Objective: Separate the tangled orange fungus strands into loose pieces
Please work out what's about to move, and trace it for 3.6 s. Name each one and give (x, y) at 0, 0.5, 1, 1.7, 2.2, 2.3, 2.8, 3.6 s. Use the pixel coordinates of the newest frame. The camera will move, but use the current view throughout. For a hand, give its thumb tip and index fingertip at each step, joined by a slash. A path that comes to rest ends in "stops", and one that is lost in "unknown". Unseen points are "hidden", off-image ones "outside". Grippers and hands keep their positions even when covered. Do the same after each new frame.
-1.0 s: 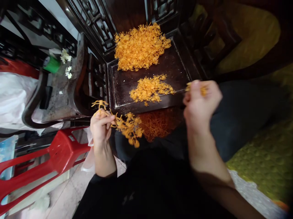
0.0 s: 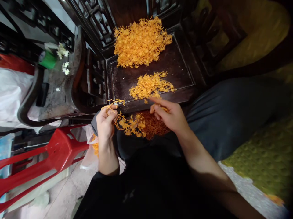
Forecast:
branching orange fungus strand: (128, 123) (128, 124) (119, 119) (112, 110) (123, 114) (125, 115) (122, 115) (121, 115)
small bunch of orange fungus pieces: (164, 109) (149, 116) (172, 108) (160, 112) (153, 108) (148, 106) (155, 111) (160, 112)
left hand: (118, 111)/(116, 107) (120, 109)/(118, 105) (103, 109)/(101, 107) (96, 104)/(93, 101) (106, 104)/(104, 101) (110, 104)/(108, 101) (110, 104)/(109, 100) (107, 100)/(106, 97)
right hand: (154, 106)/(149, 99) (138, 117)/(137, 118) (162, 104)/(159, 101) (149, 110)/(151, 114) (138, 108)/(137, 102) (137, 102)/(136, 103) (154, 97)/(150, 92) (153, 106)/(145, 103)

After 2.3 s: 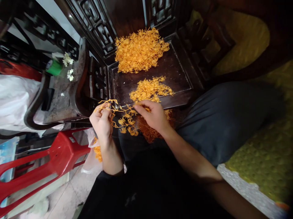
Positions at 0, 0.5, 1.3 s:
small bunch of orange fungus pieces: (147, 109) (153, 114) (159, 115)
right hand: (136, 106)/(135, 106) (152, 100)/(149, 96) (152, 109)/(145, 107)

